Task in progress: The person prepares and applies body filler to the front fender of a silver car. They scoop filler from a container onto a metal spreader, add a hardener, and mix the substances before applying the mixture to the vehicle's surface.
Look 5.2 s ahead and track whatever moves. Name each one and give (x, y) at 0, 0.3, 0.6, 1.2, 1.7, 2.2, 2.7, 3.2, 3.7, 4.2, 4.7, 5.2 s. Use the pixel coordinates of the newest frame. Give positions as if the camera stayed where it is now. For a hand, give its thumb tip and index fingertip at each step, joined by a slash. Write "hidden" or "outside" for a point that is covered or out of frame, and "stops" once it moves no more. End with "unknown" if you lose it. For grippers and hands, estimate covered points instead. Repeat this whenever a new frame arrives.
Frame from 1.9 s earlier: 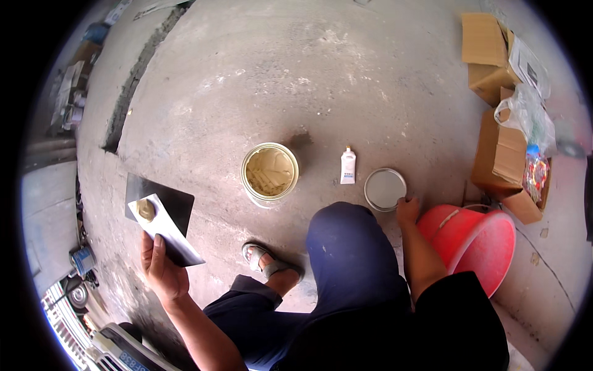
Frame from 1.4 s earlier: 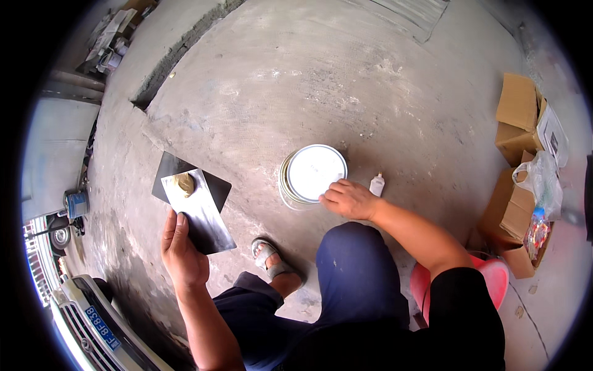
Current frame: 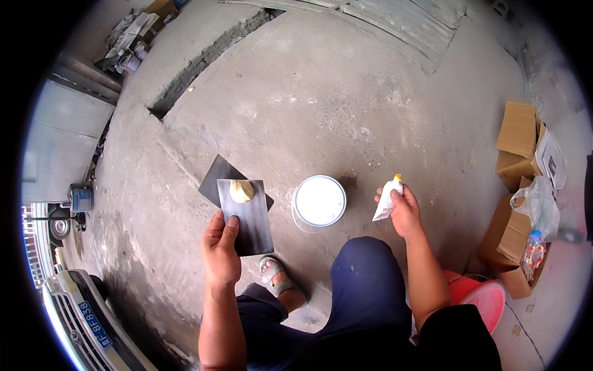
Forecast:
white hardener tube: (388, 198) (341, 203) (302, 221) (275, 228) (275, 229) (281, 228) (295, 225) (329, 193) (289, 196) (81, 290) hidden hidden
metal spreader with filler: (245, 217) (264, 205) (272, 201) (280, 201) (285, 202) (288, 202) (289, 201) (274, 204) (216, 217) (103, 325) hidden hidden
plain metal spreader: (229, 181) (239, 171) (245, 166) (253, 167) (260, 166) (261, 166) (262, 164) (249, 170) (200, 184) (86, 288) hidden hidden
left hand: (233, 219)/(236, 204) (252, 208)/(252, 192) (259, 206)/(258, 189) (266, 209)/(263, 192) (271, 210)/(269, 192) (273, 208)/(270, 192) (274, 208)/(273, 191) (259, 205)/(265, 189) (204, 223)/(208, 204) (99, 330)/(101, 312) unknown
right hand: (392, 192)/(388, 185) (345, 190)/(345, 171) (315, 202)/(310, 183) (314, 192)/(304, 180) (312, 193)/(307, 187) (312, 193)/(311, 193) (315, 193)/(311, 192) (339, 169)/(345, 162) (316, 203)/(316, 197) (353, 321)/(359, 294) (191, 271)/(217, 267) (172, 339)/(181, 332)

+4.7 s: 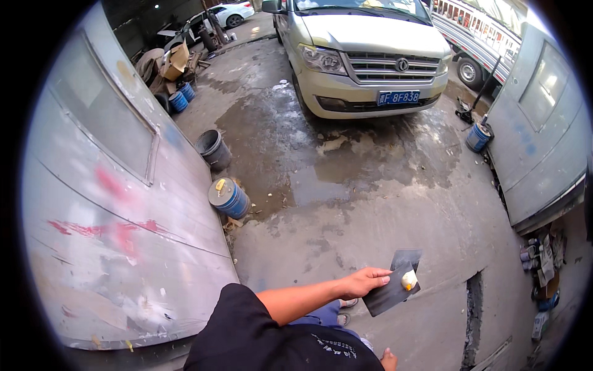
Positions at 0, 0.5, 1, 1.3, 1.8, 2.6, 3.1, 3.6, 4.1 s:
metal spreader with filler: (392, 289) (295, 252) (241, 200) (241, 176) (233, 146) (210, 183) (231, 196) (229, 196) (202, 170)
plain metal spreader: (405, 264) (290, 224) (234, 178) (236, 159) (229, 135) (205, 183) (229, 201) (226, 201) (199, 167)
yellow sponge block: (221, 185) (221, 185) (221, 185) (221, 185) (221, 185) (221, 185) (217, 188) (212, 182) (231, 133)
left hand: (388, 278)/(397, 276) (281, 243)/(293, 242) (230, 197)/(237, 194) (232, 173)/(238, 171) (224, 148)/(228, 144) (203, 186)/(204, 189) (225, 199)/(229, 204) (223, 200)/(227, 203) (196, 172)/(197, 174)
right hand: (385, 349)/(380, 356) (375, 308)/(374, 315) (356, 270)/(358, 276) (356, 246)/(359, 251) (285, 135)/(288, 137) (245, 161)/(246, 162) (222, 187)/(220, 190) (216, 181)/(211, 183) (231, 135)/(233, 140)

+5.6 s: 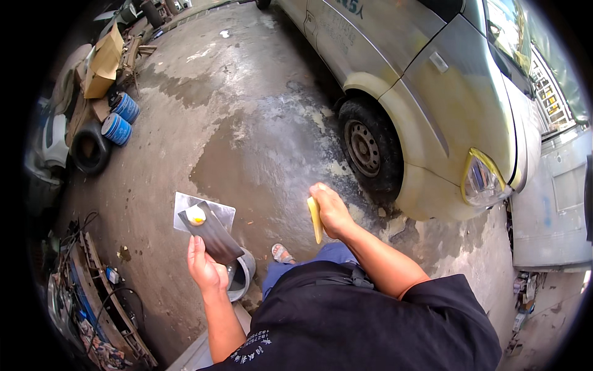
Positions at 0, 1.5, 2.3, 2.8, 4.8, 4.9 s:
metal spreader with filler: (211, 232) (281, 43) (278, 33) (296, 35) (300, 23) (301, 21)
plain metal spreader: (206, 211) (278, 34) (286, 24) (306, 28) (302, 46) (297, 44)
yellow sponge block: (315, 219) (276, 55) (303, 167) hidden hidden hidden
left hand: (197, 239)/(201, 226) (269, 40)/(274, 42) (269, 27)/(276, 28) (289, 27)/(297, 29) (294, 20)/(308, 22) (295, 19)/(309, 20)
right hand: (313, 190)/(312, 200) (278, 64)/(283, 65) (303, 169)/(311, 170) (239, 208)/(239, 207) (306, 46)/(319, 48) (298, 45)/(312, 47)

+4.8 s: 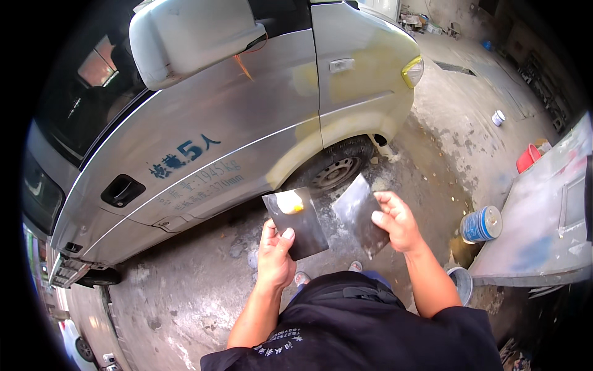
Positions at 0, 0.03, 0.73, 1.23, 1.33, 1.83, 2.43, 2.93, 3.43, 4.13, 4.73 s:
metal spreader with filler: (296, 224) (294, 222) (315, 217) (309, 241) (309, 226) (302, 208) (324, 231) (316, 196) (305, 229) (301, 201) (313, 230)
plain metal spreader: (361, 216) (356, 224) (344, 222) (335, 209) (347, 184) (333, 201) (349, 190) (343, 222) (328, 209) (318, 180) (342, 186)
left hand: (292, 233)/(288, 212) (291, 232)/(285, 210) (306, 238)/(314, 215) (300, 243)/(303, 217) (302, 234)/(300, 206) (303, 228)/(297, 190) (308, 248)/(321, 205) (306, 216)/(318, 185) (279, 216)/(316, 206) (290, 210)/(299, 183) (280, 214)/(323, 203)
right hand: (371, 210)/(365, 194) (368, 221)/(361, 203) (353, 220)/(345, 196) (360, 221)/(336, 210) (364, 208)/(343, 192) (354, 226)/(332, 209) (380, 208)/(353, 202) (353, 222)/(349, 201) (360, 224)/(340, 211) (336, 209)/(319, 192) (372, 203)/(352, 195)

